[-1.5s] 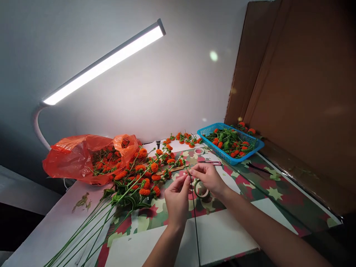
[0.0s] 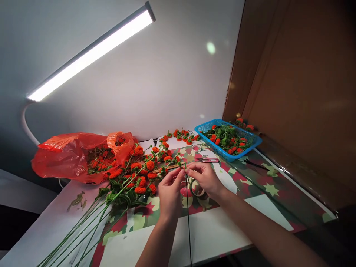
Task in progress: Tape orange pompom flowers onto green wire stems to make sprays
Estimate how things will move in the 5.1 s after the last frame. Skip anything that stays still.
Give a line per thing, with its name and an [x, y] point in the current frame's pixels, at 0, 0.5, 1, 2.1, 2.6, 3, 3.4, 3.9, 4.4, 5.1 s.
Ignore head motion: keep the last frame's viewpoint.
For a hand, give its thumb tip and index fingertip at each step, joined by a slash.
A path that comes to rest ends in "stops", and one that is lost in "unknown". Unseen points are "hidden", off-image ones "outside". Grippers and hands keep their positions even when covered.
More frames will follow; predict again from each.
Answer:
green wire stem: [188, 215] [189, 217] [189, 217] [190, 213] [192, 216] [196, 215] [195, 217] [193, 219] [193, 219] [190, 220]
roll of green floral tape: [197, 187] [198, 188] [199, 189] [203, 191] [204, 194] [203, 193] [200, 195] [199, 199] stops
small green bud sprig: [183, 163] [183, 165] [184, 164] [191, 163] [191, 165] [194, 162] [191, 162] [188, 163] stops
left hand: [184, 171]/[181, 169] [186, 173]/[186, 176] [187, 176]/[185, 175] [194, 180]/[193, 181] [192, 182]/[194, 185] [194, 180]/[195, 181] [193, 180]/[195, 183] [192, 180]/[195, 184] [193, 181]/[194, 181] [193, 182]/[194, 184]
right hand: [185, 170]/[184, 172] [185, 170]/[186, 173] [186, 171]/[186, 174] [189, 172]/[194, 175] [192, 175]/[192, 180] [191, 172]/[194, 175] [191, 172]/[193, 177] [192, 174]/[192, 181] [190, 175]/[193, 179] [190, 177]/[193, 181]

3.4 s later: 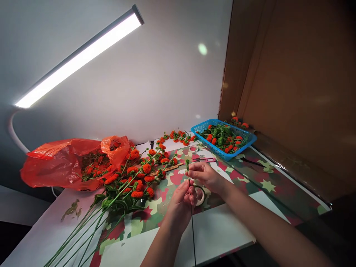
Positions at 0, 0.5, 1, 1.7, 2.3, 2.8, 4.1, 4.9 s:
green wire stem: [192, 219] [190, 221] [191, 221] [188, 222] [192, 222] [191, 222] [185, 225] [196, 217]

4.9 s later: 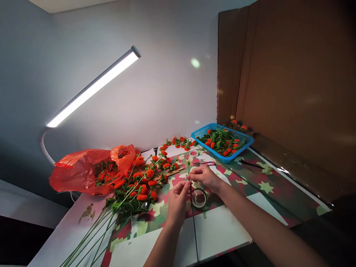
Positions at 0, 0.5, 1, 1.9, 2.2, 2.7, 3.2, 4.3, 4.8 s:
green wire stem: [194, 217] [198, 211] [197, 213] [200, 220] [200, 221] [196, 221] [195, 220] [186, 219] [186, 217]
roll of green floral tape: [199, 198] [200, 191] [200, 190] [200, 190] [200, 190] [199, 191] [198, 192] [198, 195] [197, 195]
small green bud sprig: [189, 165] [193, 159] [194, 159] [191, 163] [191, 163] [189, 163] stops
left hand: [188, 180]/[191, 185] [191, 138]/[189, 136] unknown
right hand: [186, 177]/[190, 181] [191, 171]/[194, 175] [192, 169]/[195, 172] [189, 174]/[193, 176] [189, 174]/[192, 177] [188, 175]/[189, 177] [186, 176]/[189, 178] stops

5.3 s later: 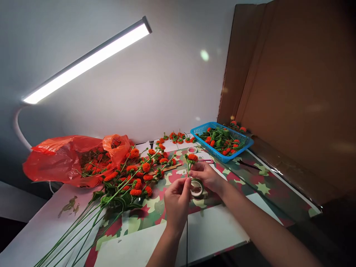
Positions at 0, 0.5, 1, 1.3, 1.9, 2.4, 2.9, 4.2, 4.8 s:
green wire stem: [187, 217] [187, 216] [185, 219] [186, 218] [186, 219] [185, 217] [180, 218] [182, 218] [189, 217]
roll of green floral tape: [196, 188] [197, 189] [198, 189] [197, 187] [199, 189] [200, 194] [197, 205] [196, 203] [194, 203]
orange pompom flower: [192, 157] [190, 158] [185, 158] [186, 157] [194, 157] [183, 156] [186, 157] [182, 154] [177, 162]
left hand: [190, 179]/[192, 183] [191, 179]/[193, 183] [189, 179]/[192, 186] [190, 180]/[193, 185] [189, 179]/[191, 185] [190, 181]/[191, 184] [184, 179]/[186, 186] [186, 181]/[189, 188] [179, 169]/[180, 161]
right hand: [189, 173]/[191, 173] [187, 174]/[190, 176] [188, 176]/[189, 181] [189, 173]/[191, 176] [187, 174]/[190, 177] [186, 174]/[189, 179] [186, 177]/[184, 184] [186, 176]/[186, 184] [184, 180]/[184, 185]

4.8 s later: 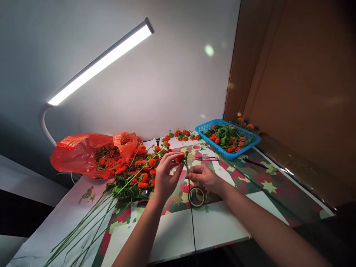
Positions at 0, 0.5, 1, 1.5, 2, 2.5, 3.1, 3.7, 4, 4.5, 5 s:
small green bud sprig: [186, 154] [189, 153] [185, 153] [186, 151] [184, 155] [182, 158] [183, 157] [181, 157] [181, 158] [179, 156] [182, 160]
orange pompom flower: [180, 157] [179, 160] [180, 156] [189, 152] [190, 155] [188, 157] [190, 156] [184, 161] [186, 158] [183, 161] [177, 166]
left hand: [182, 165]/[183, 157] [182, 165]/[180, 156] [196, 189]/[194, 188] [188, 180]/[189, 184] [177, 170]/[172, 156] [181, 163]/[181, 162] [187, 170]/[186, 169] [185, 171]/[187, 172] [185, 168]/[181, 168] [184, 169]/[183, 167] [182, 172]/[179, 167]
right hand: [187, 175]/[188, 180] [188, 176]/[188, 181] [187, 174]/[189, 179] [188, 175]/[190, 182] [187, 180]/[187, 182] [187, 182]/[188, 185] [186, 180]/[187, 184] [185, 181]/[186, 184] [184, 181]/[183, 184] [182, 182]/[183, 185] [182, 183]/[184, 186]

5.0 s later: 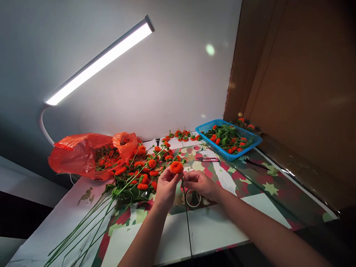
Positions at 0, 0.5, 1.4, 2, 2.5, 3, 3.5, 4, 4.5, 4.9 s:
green wire stem: [187, 213] [186, 213] [195, 209] [195, 207] [196, 202] [198, 207] [198, 212] [199, 214] [198, 213] [196, 213]
roll of green floral tape: [192, 197] [193, 198] [193, 192] [193, 193] [194, 192] [193, 192] [195, 192] stops
small green bud sprig: [182, 162] [178, 159] [181, 153] [187, 149] [188, 148] [192, 147] [192, 149] [191, 149] stops
orange pompom flower: [177, 168] [170, 162] [187, 152] [195, 148] [195, 147] [199, 146] [197, 146] [195, 147] stops
orange pompom flower: hidden hidden hidden hidden [181, 126] [178, 148] [186, 154] [187, 155] [186, 157] [185, 158]
left hand: [183, 174]/[179, 168] [181, 173]/[182, 172] [187, 167]/[188, 164] [188, 147]/[187, 143] [185, 133]/[183, 132] [186, 172]/[184, 168] [196, 179]/[188, 167] [197, 180]/[194, 167] [194, 178]/[192, 173] [194, 179]/[192, 173]
right hand: [182, 185]/[184, 187] [183, 181]/[181, 187] [187, 174]/[185, 176] [190, 169]/[189, 174] [191, 166]/[189, 173] [192, 164]/[191, 169] [192, 165]/[191, 169] [191, 166]/[191, 172] [189, 168]/[189, 171] [189, 169]/[189, 172]

